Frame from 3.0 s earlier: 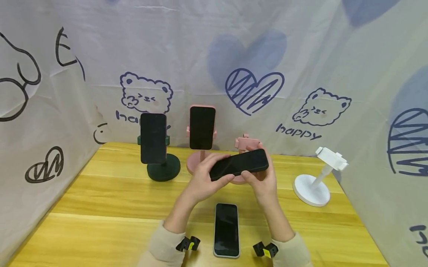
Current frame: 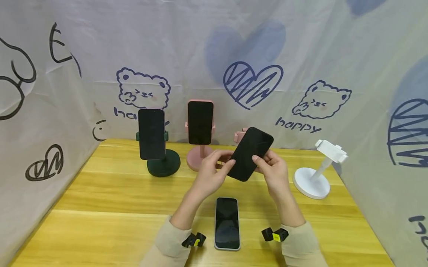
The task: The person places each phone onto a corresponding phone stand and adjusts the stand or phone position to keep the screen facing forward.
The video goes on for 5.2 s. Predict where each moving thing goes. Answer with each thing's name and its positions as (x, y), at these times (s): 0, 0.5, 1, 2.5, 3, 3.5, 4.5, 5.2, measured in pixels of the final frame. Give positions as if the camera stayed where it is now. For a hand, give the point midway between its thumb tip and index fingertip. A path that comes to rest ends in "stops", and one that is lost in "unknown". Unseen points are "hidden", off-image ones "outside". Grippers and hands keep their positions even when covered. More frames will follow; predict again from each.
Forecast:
black phone: (249, 154) (264, 129) (262, 111) (258, 118) (258, 118) (257, 118) (254, 120) (249, 121)
left hand: (232, 156) (230, 138) (236, 134) (235, 136) stops
right hand: (250, 152) (263, 130) (261, 113) (255, 120) (255, 121) (256, 123) (253, 123) (249, 122)

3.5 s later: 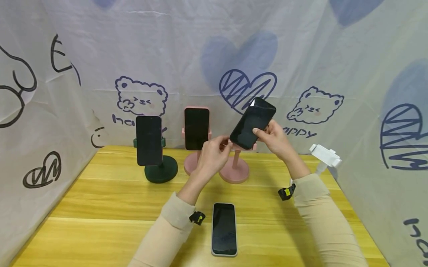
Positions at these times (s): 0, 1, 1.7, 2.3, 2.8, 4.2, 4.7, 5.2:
black phone: (253, 123) (249, 125) (245, 126) (244, 126) (244, 126) (242, 139) stops
right hand: (251, 128) (248, 128) (245, 127) (251, 116) (252, 118) (250, 131) stops

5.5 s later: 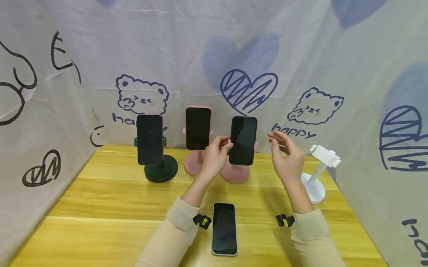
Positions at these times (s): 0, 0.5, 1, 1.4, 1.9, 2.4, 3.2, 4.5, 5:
white phone stand: (318, 174) (318, 174) (318, 174) (316, 175) (310, 173) (290, 167) (278, 164) stops
left hand: (229, 140) (229, 140) (229, 140) (229, 140) (229, 140) (229, 140) (230, 140) (226, 205) (225, 213)
right hand: (269, 135) (317, 147) (323, 159) (319, 163) (310, 158) (290, 152) (277, 150) stops

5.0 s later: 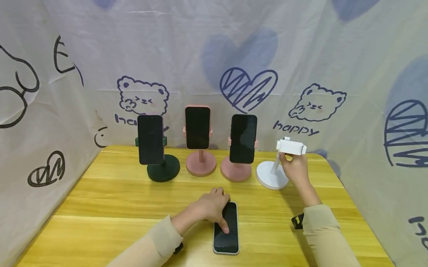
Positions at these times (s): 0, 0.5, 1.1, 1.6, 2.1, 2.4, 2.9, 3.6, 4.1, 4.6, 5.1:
phone in white case: (226, 228) (226, 226) (231, 211) (233, 193) (228, 176) (224, 173) (225, 171) (226, 175) (226, 165) (234, 156) (234, 157)
left hand: (227, 212) (228, 210) (233, 192) (230, 176) (221, 164) (219, 162) (218, 161) (220, 161) (219, 157) (227, 166) (224, 166)
right hand: (279, 149) (279, 149) (279, 149) (278, 150) (279, 151) (276, 162) (253, 159) (232, 170) (234, 164) (240, 158) (238, 160)

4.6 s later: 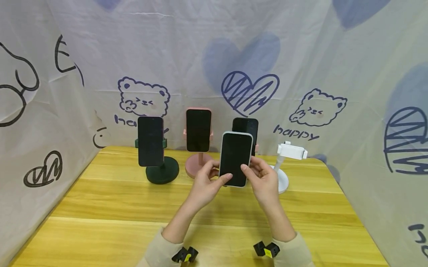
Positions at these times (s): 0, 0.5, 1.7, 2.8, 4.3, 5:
phone in white case: (235, 159) (235, 161) (252, 156) (312, 125) (306, 130) (305, 130)
left hand: (227, 169) (225, 169) (226, 159) (263, 141) (275, 149) (273, 149)
right hand: (241, 161) (239, 163) (251, 159) (306, 128) (299, 132) (299, 134)

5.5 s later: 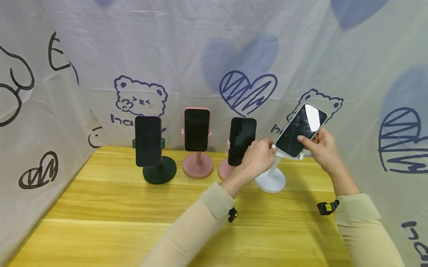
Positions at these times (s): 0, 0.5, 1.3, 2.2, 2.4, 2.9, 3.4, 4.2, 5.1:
phone in white case: (301, 131) (294, 132) (293, 131) (293, 133) (292, 133) (293, 134) (292, 138) (291, 147) (290, 149)
right hand: (294, 134) (289, 134) (297, 122) (298, 122) (297, 122) (297, 123) (296, 129) (295, 137) (295, 141)

